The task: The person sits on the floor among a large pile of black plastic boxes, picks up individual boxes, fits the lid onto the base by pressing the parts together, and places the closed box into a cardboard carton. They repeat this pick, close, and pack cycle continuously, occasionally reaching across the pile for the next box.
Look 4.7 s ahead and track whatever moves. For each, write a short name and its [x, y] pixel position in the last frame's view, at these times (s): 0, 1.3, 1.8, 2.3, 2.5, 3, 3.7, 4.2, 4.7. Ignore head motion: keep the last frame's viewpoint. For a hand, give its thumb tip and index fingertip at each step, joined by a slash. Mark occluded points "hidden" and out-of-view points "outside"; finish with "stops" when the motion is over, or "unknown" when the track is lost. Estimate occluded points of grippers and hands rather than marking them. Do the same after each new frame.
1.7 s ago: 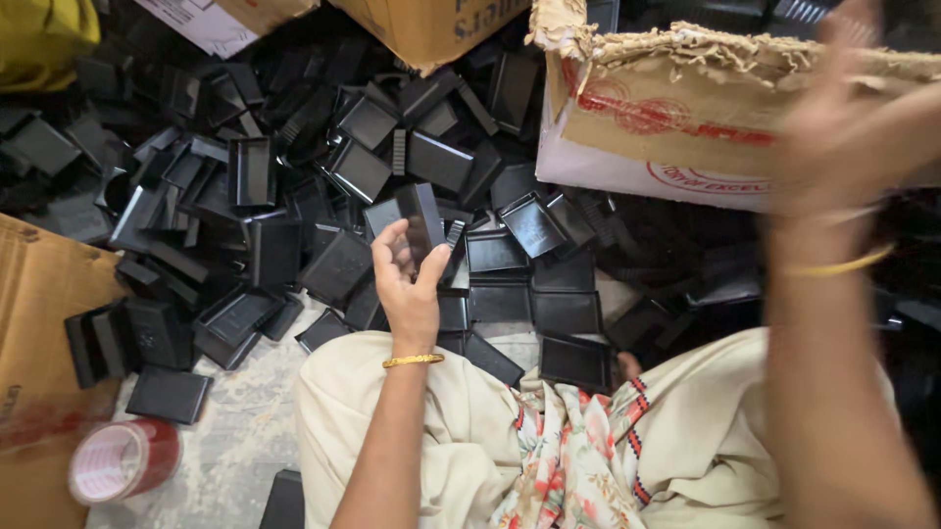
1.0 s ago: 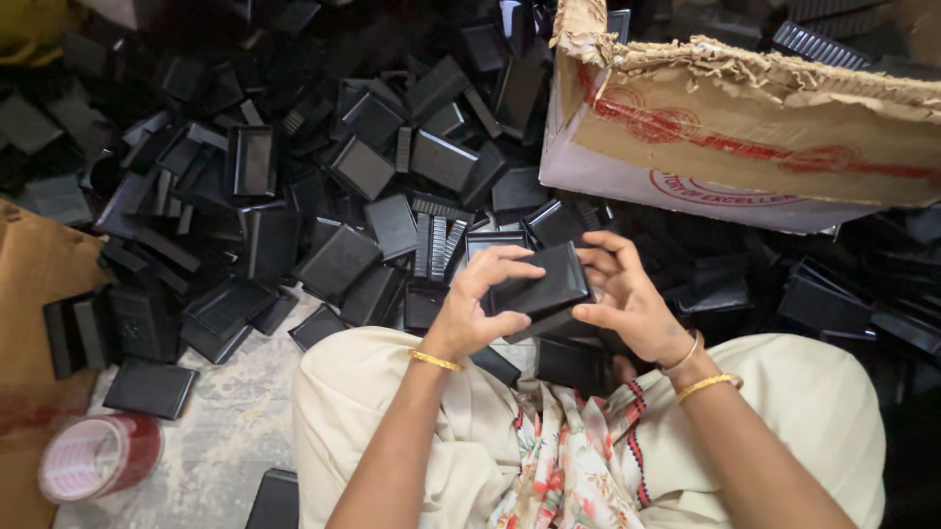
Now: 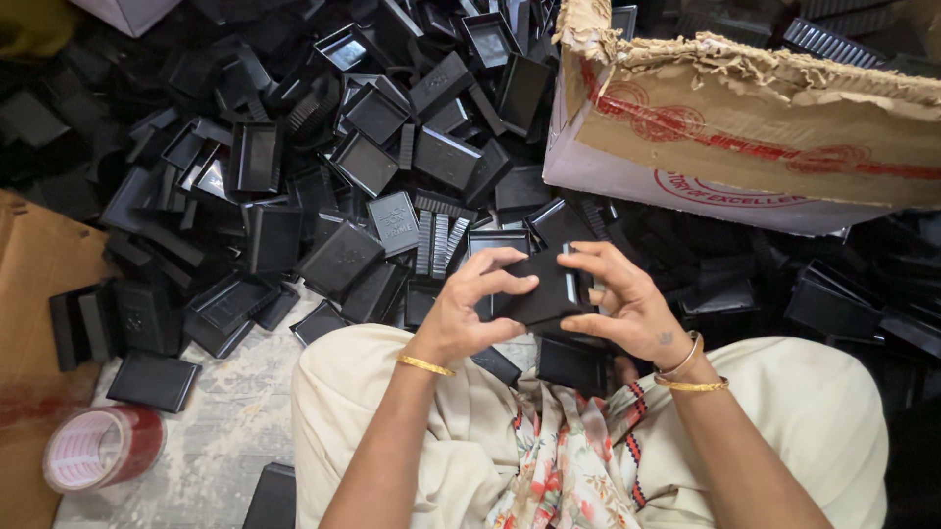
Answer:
black plastic box lid: [540, 287] [535, 290] [542, 267] hidden hidden hidden hidden hidden hidden
black plastic box base: [551, 301] [546, 304] [545, 278] hidden hidden hidden hidden hidden hidden
black plastic box lid: [153, 381] [153, 381] [153, 381] [153, 381] [135, 371] [184, 378] [539, 308] [529, 302] hidden
black plastic box base: [498, 300] [498, 300] [498, 300] [498, 300] [498, 300] [500, 302] [554, 323] [544, 320] hidden
left hand: [518, 333]/[529, 287] [519, 338]/[528, 290] [519, 294]/[507, 255] [288, 270]/[270, 258] [190, 327]/[145, 326] [232, 368]/[182, 364] [519, 361]/[526, 307] [518, 361]/[523, 306] [463, 300]/[437, 254]
right hand: [568, 328]/[561, 265] [565, 328]/[577, 245] [584, 291]/[574, 257] [570, 221]/[594, 160] [517, 314]/[521, 254] [530, 325]/[530, 308] [572, 343]/[568, 263] [564, 326]/[563, 256] [780, 149]/[773, 129]

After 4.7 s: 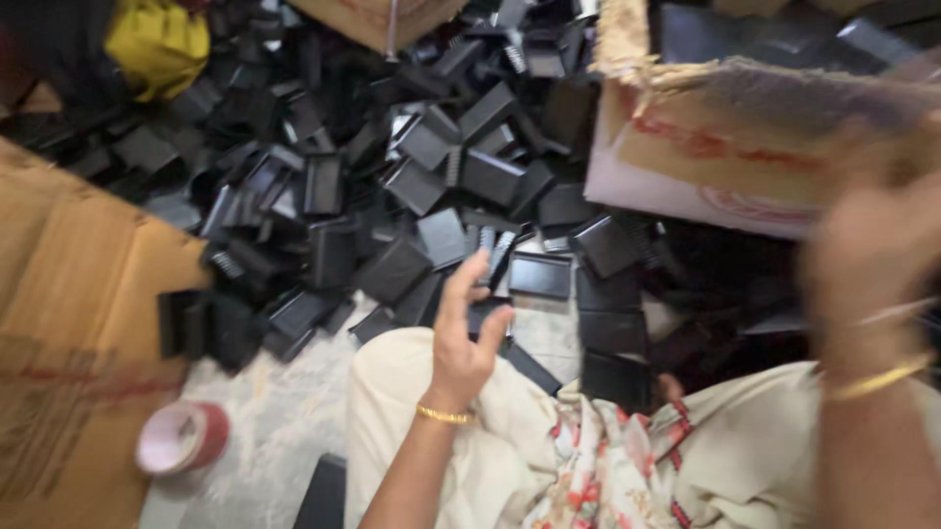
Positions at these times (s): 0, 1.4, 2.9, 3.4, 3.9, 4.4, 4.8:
black plastic box lid: hidden [418, 206] [540, 308] [556, 287] [588, 257] [560, 282] hidden
black plastic box base: hidden [538, 352] [561, 315] [578, 286] [595, 267] [564, 296] hidden
left hand: [506, 312]/[482, 267] [420, 217]/[382, 183] [545, 277]/[548, 256] [569, 320]/[562, 277] [566, 299]/[550, 249] [556, 295]/[525, 292] [457, 203]/[461, 205]
right hand: [834, 164]/[827, 145] [559, 378]/[549, 320] [577, 329]/[553, 264] [578, 327]/[570, 244] [615, 263]/[610, 228] [579, 305]/[585, 275] [862, 84]/[879, 75]

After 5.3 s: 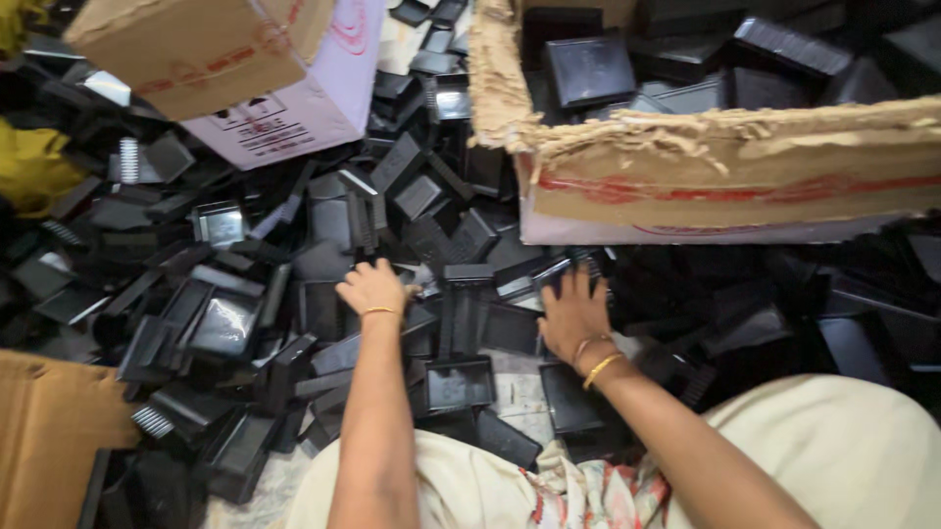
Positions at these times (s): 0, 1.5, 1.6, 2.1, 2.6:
black plastic box lid: [379, 276] [536, 386] [534, 387] [542, 360] hidden
black plastic box base: [563, 285] [548, 352] [548, 352] [542, 339] hidden
left hand: [417, 287]/[384, 265] [538, 394]/[537, 345] [541, 390]/[538, 341] [523, 351]/[506, 314] [453, 320]/[444, 304]
right hand: [540, 325]/[550, 287] [566, 385]/[538, 299] [562, 379]/[537, 292] [562, 337]/[561, 310] unknown

